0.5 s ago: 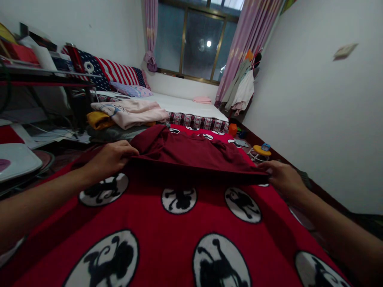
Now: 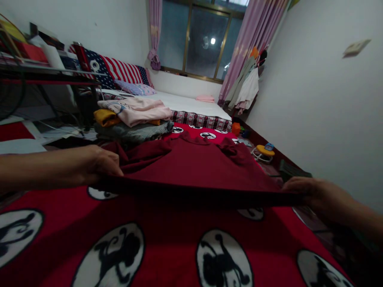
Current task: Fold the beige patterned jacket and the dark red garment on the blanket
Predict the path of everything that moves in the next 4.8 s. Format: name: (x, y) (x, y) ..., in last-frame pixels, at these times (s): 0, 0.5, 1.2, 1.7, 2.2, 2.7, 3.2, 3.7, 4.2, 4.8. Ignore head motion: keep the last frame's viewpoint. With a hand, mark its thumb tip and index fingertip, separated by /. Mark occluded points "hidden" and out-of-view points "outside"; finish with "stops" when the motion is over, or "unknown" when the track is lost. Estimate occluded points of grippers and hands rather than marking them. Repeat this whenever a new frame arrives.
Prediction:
dark red sweatshirt: (191, 169) (196, 190) (197, 194) (194, 190) (192, 191) (196, 189) (194, 186) (192, 181) (193, 182) (204, 184)
right hand: (295, 190)/(285, 189) (254, 205)/(246, 199) (220, 153)/(224, 150) (220, 151)/(222, 150) (220, 150)/(222, 149) (208, 158)/(209, 151) (207, 161)/(204, 159) (205, 162)/(202, 160) (203, 157)/(200, 156) (227, 159)/(234, 156)

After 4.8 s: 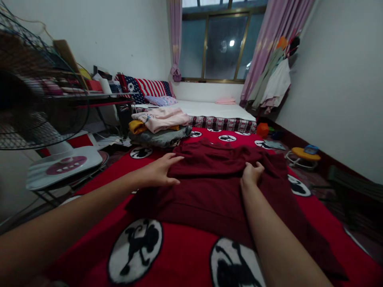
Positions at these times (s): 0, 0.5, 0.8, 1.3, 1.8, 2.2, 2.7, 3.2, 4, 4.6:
dark red sweatshirt: (221, 187) (223, 189) (225, 187) (234, 196) (233, 191) (227, 191) (221, 195) (215, 189) (229, 184) (226, 181)
left hand: (180, 184)/(184, 160) (150, 190)/(149, 189) (181, 173)/(180, 173) (209, 171)/(211, 169) (209, 175)/(210, 169) (209, 175)/(211, 169) (205, 170)/(207, 162) (191, 155)/(186, 150) (195, 162)/(190, 160) (195, 162)/(195, 161)
right hand: (248, 162)/(256, 160) (205, 172)/(203, 171) (237, 146)/(235, 144) (241, 152)/(240, 149) (270, 157)/(274, 152) (212, 145)/(211, 141) (204, 145)/(204, 146) (195, 136)/(195, 137) (208, 208)/(203, 199) (207, 175)/(207, 180)

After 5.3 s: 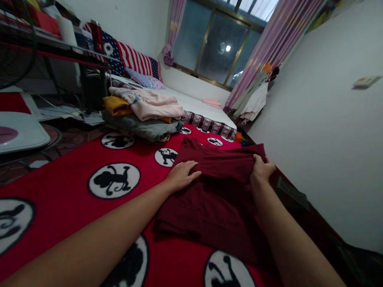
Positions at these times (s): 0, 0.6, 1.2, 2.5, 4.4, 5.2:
dark red sweatshirt: (218, 195) (216, 198) (222, 201) (205, 203) (216, 201) (211, 194)
left hand: (200, 173)/(197, 164) (195, 174)/(197, 168) (195, 175)/(197, 167) (184, 140)/(183, 140) (198, 170)/(198, 159) (157, 122)/(160, 116)

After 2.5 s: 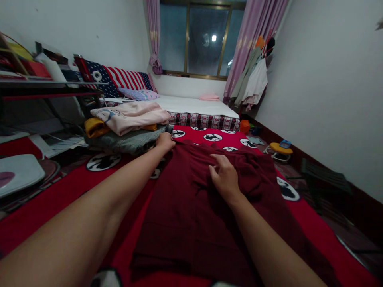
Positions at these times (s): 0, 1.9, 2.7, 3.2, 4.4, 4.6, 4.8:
dark red sweatshirt: (209, 211) (219, 207) (202, 205) (208, 204) (219, 205) (209, 213) (209, 210)
left hand: (175, 145)/(175, 144) (191, 175)/(191, 163) (122, 134)/(130, 126) (162, 149)/(166, 151) (191, 184)/(193, 171) (163, 146)/(169, 144) (165, 148)/(163, 146)
right hand: (212, 167)/(209, 156) (275, 144)/(271, 146) (169, 119)/(172, 118) (210, 150)/(215, 151) unknown

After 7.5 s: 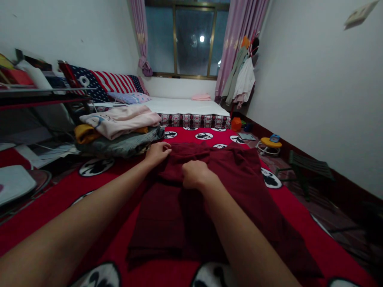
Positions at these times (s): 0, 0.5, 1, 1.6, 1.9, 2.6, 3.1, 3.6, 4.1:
dark red sweatshirt: (203, 207) (198, 202) (189, 202) (189, 202) (188, 207) (196, 204) (195, 203) (200, 206) (196, 202)
left hand: (172, 150)/(172, 148) (158, 163)/(149, 166) (126, 138)/(126, 137) (110, 138)/(110, 135) (147, 133)/(164, 136) (170, 172)/(173, 173) (177, 165)/(178, 156) (173, 162)/(169, 152) (161, 157)/(161, 151)
right hand: (184, 184)/(184, 177) (198, 160)/(199, 162) (195, 155)/(195, 155) (160, 179)/(161, 174) (204, 140)/(192, 147) (199, 159)/(200, 152) (174, 170)/(177, 159) (182, 165)/(190, 156) (190, 161)/(199, 151)

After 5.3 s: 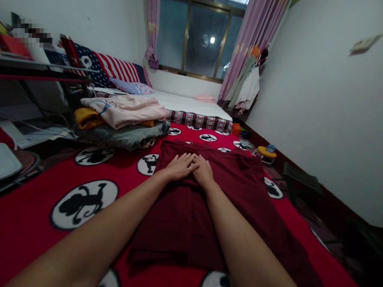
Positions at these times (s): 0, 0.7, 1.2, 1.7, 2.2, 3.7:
dark red sweatshirt: (206, 207) (219, 204) (215, 204) (214, 203) (221, 203) (201, 205)
left hand: (198, 163)/(196, 154) (197, 179)/(194, 166) (197, 179)/(194, 166) (198, 179)/(194, 166) (200, 181)/(207, 172) (165, 163)/(172, 160)
right hand: (191, 164)/(187, 157) (263, 169)/(262, 164) (219, 165)/(219, 159) (222, 164)/(228, 159) (269, 126)/(265, 124) (220, 163)/(217, 157)

